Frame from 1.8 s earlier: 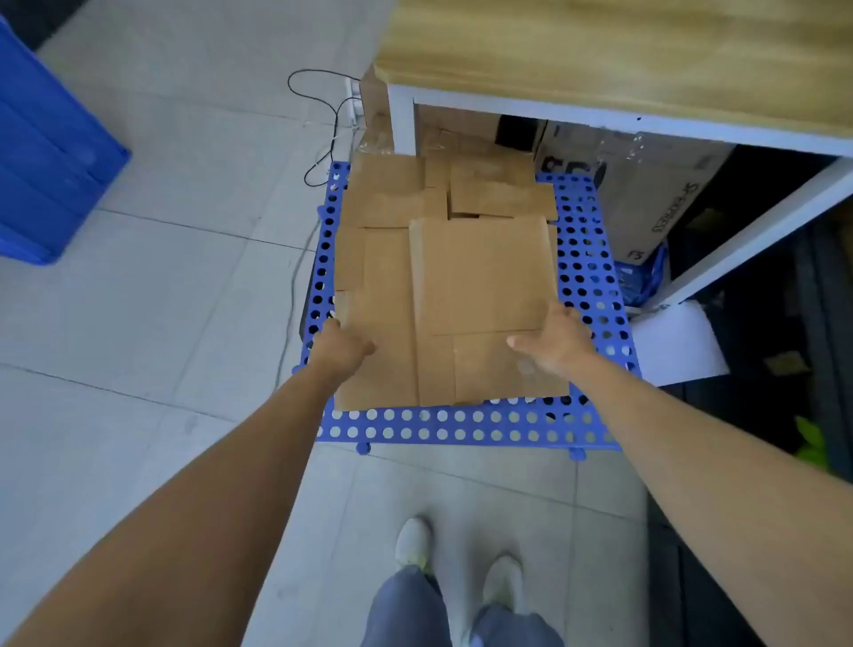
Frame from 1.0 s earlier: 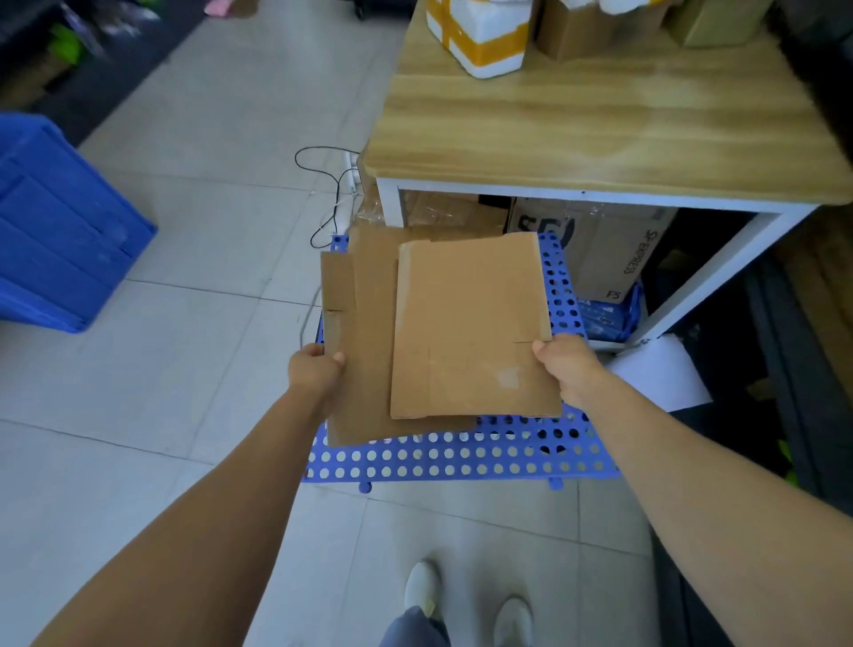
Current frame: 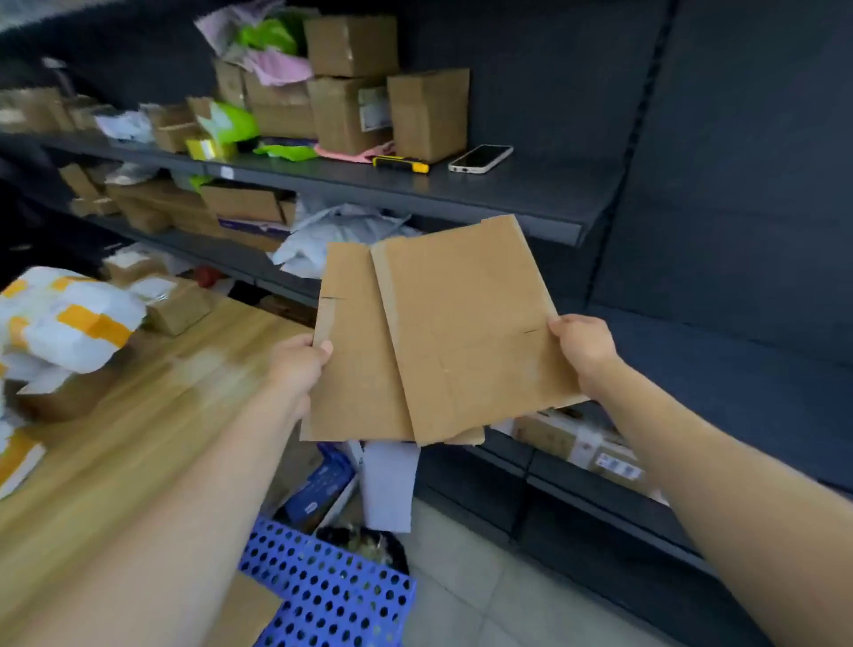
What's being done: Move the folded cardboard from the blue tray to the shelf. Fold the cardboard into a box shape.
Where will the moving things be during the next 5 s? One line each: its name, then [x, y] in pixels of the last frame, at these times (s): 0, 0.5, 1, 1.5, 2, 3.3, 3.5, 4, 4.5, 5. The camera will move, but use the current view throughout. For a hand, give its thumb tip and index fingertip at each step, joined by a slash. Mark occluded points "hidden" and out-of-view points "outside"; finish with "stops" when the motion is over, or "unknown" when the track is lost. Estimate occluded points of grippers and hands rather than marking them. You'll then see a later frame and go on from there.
brown cardboard box: [473, 331] [780, 415] outside outside outside outside outside outside outside outside
brown cardboard box: [363, 347] [659, 385] outside outside outside outside stops
left hand: [324, 342]/[331, 337] [604, 348]/[611, 348] [774, 354]/[754, 349] [835, 370]/[805, 361] [836, 415]/outside outside outside outside outside outside
right hand: [555, 320]/[548, 333] outside outside outside outside outside outside outside outside outside

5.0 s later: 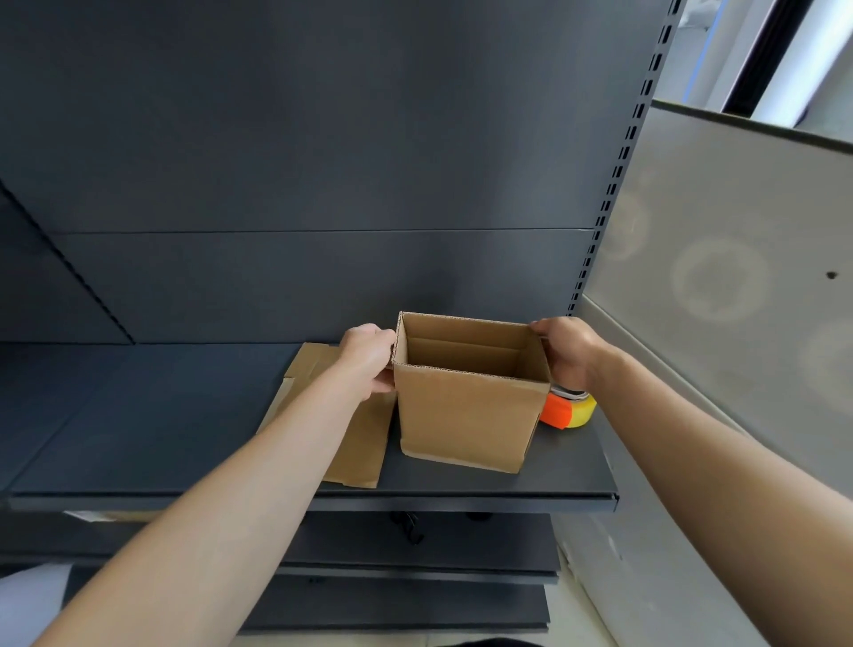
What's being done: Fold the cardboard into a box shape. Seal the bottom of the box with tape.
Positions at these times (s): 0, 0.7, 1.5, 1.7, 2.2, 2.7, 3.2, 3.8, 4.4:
left hand: [392, 337]/[394, 344] [396, 348]/[408, 317] [421, 367]/[419, 338] [424, 372]/[425, 338] [416, 375]/[429, 348] [436, 352]/[432, 356] [433, 376]/[398, 338] [456, 372]/[456, 370] [450, 372]/[459, 370]
right hand: [532, 332]/[514, 338] [523, 340]/[505, 338] [517, 354]/[505, 345] [502, 368]/[496, 357] [506, 359]/[499, 350] [514, 315]/[507, 341] [512, 336]/[501, 342] [508, 367]/[500, 345] [539, 398]/[557, 389]

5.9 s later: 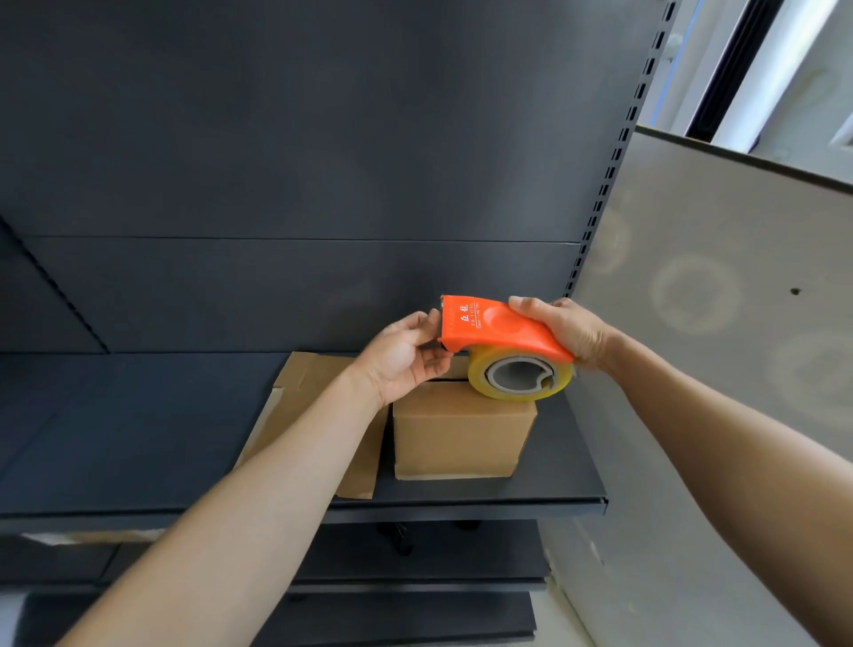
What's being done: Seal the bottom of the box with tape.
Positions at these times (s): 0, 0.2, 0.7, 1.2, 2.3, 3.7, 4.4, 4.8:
brown cardboard box: [461, 419] [461, 419] [461, 419] [461, 419] [461, 419] [471, 412] [477, 404] [479, 405]
orange tape dispenser with tape roll: [509, 348] [506, 350] [507, 353] [524, 350] [482, 355] [486, 350] [658, 339] [698, 347]
left hand: [441, 313]/[448, 327] [436, 333]/[441, 341] [427, 371]/[439, 361] [390, 321]/[416, 347] [390, 374]/[392, 383] [449, 410]/[426, 346] [441, 410]/[429, 345] [441, 409]/[431, 344]
right hand: [506, 296]/[511, 329] [504, 299]/[510, 332] [496, 307]/[514, 337] [502, 318]/[524, 331] [449, 316]/[487, 328] [451, 315]/[483, 331] [655, 321]/[643, 331] [665, 335]/[680, 336]

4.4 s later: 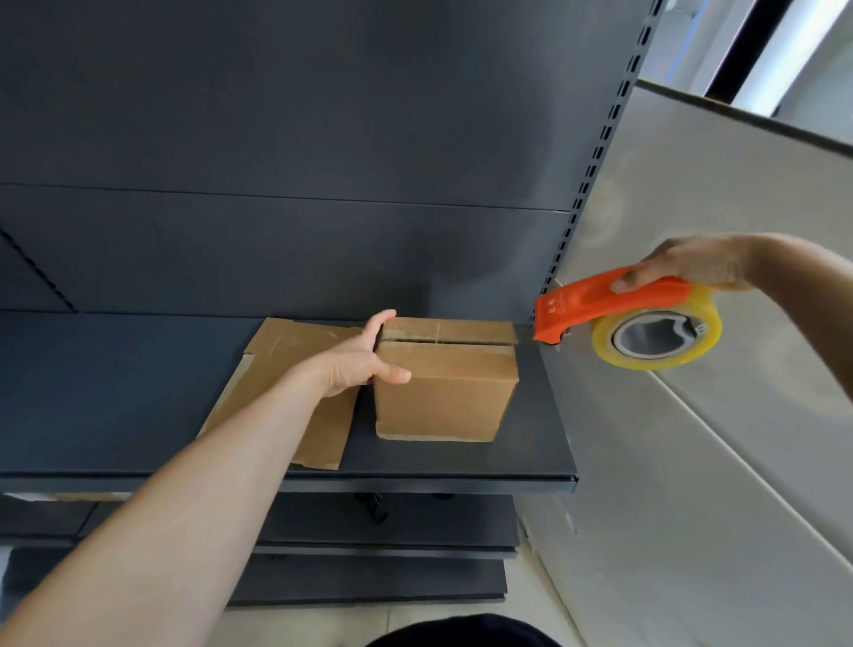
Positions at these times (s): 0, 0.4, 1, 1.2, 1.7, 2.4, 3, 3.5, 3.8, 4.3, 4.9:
brown cardboard box: [444, 379] [445, 380] [445, 379] [449, 378] [443, 377] [443, 377] [443, 378] [442, 377] [441, 378] [424, 364] [255, 351]
orange tape dispenser with tape roll: [632, 317] [671, 327] [598, 362] [585, 362] [580, 366] [537, 369] [529, 387] stops
left hand: [407, 384]/[400, 315] [407, 383]/[403, 315] [408, 384]/[396, 314] [427, 364]/[447, 314] [512, 343]/[495, 311] [472, 322]/[482, 298] [399, 316]/[379, 316] [401, 316]/[380, 334] [395, 316]/[378, 335] [365, 287]/[335, 318] [156, 405]/[163, 368]
right hand: [628, 298]/[621, 308] [642, 314]/[661, 315] [567, 348]/[595, 341] [549, 349]/[572, 341] [551, 355]/[572, 342] [524, 360]/[540, 358] [487, 339]/[505, 360] [486, 335]/[503, 354] [491, 336]/[504, 353] [498, 288]/[501, 330] [357, 290]/[328, 337]

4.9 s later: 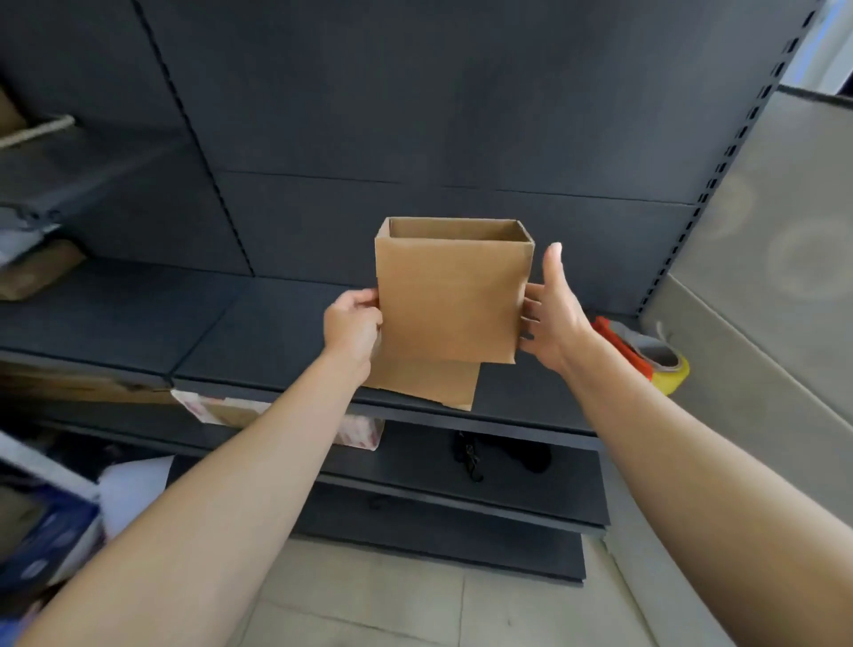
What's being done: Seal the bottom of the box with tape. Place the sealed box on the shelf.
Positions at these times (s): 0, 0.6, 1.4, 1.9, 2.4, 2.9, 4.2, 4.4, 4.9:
brown cardboard box: [450, 291] [239, 313] [222, 272] [232, 261] stops
brown cardboard box: [424, 376] [424, 376] [424, 376] [424, 376] [424, 376] [428, 347] [535, 314] [537, 316] [542, 341]
left hand: [378, 324]/[385, 298] [148, 295]/[169, 302] [155, 259]/[172, 265] [174, 253]/[182, 253] [266, 280]/[270, 274] [382, 350]/[370, 345] [505, 252]/[444, 249] [507, 259]/[442, 253] [496, 297]/[469, 260]
right hand: [549, 243]/[504, 286] [278, 274]/[292, 292] [245, 235]/[246, 254] [249, 234]/[260, 252] [333, 255]/[351, 271] [450, 355]/[459, 367] [571, 277]/[583, 288] [576, 272]/[580, 294] [582, 263]/[582, 295]

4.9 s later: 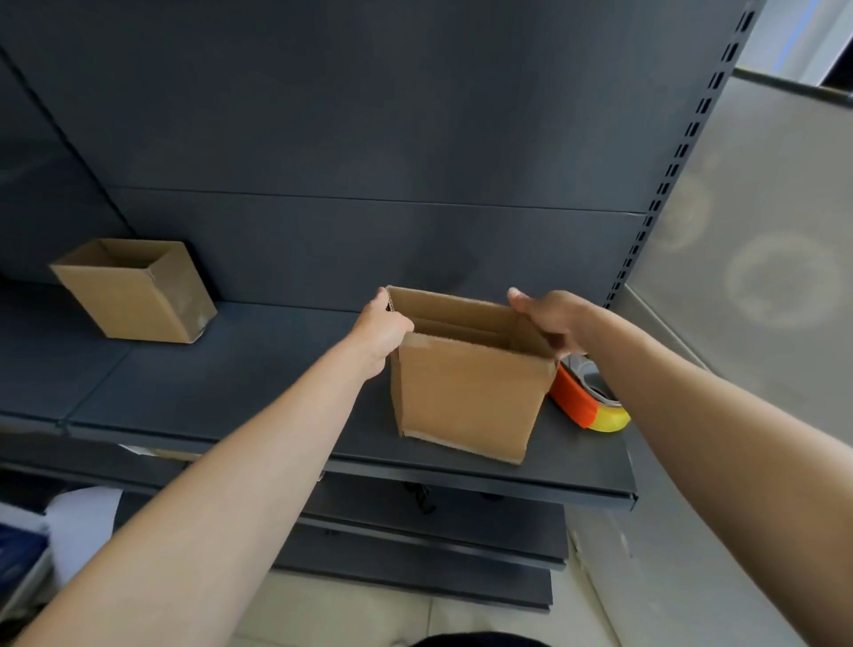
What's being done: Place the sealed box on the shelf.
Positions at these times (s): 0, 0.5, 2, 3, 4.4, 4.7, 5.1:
brown cardboard box: [469, 376] [448, 387] [464, 359] [453, 367] [451, 378] stops
orange tape dispenser with tape roll: [589, 395] [589, 395] [589, 395] [589, 395] [584, 386] [567, 353] [528, 305]
left hand: [404, 334]/[380, 288] [396, 322]/[379, 280] [426, 333]/[413, 296] [421, 336]/[388, 279] [447, 334]/[456, 333] stops
right hand: [502, 291]/[510, 325] [441, 357]/[447, 345] [532, 315]/[510, 313] [512, 297]/[496, 320] [557, 405]/[572, 358] [584, 358]/[579, 361] [535, 250]/[529, 287]

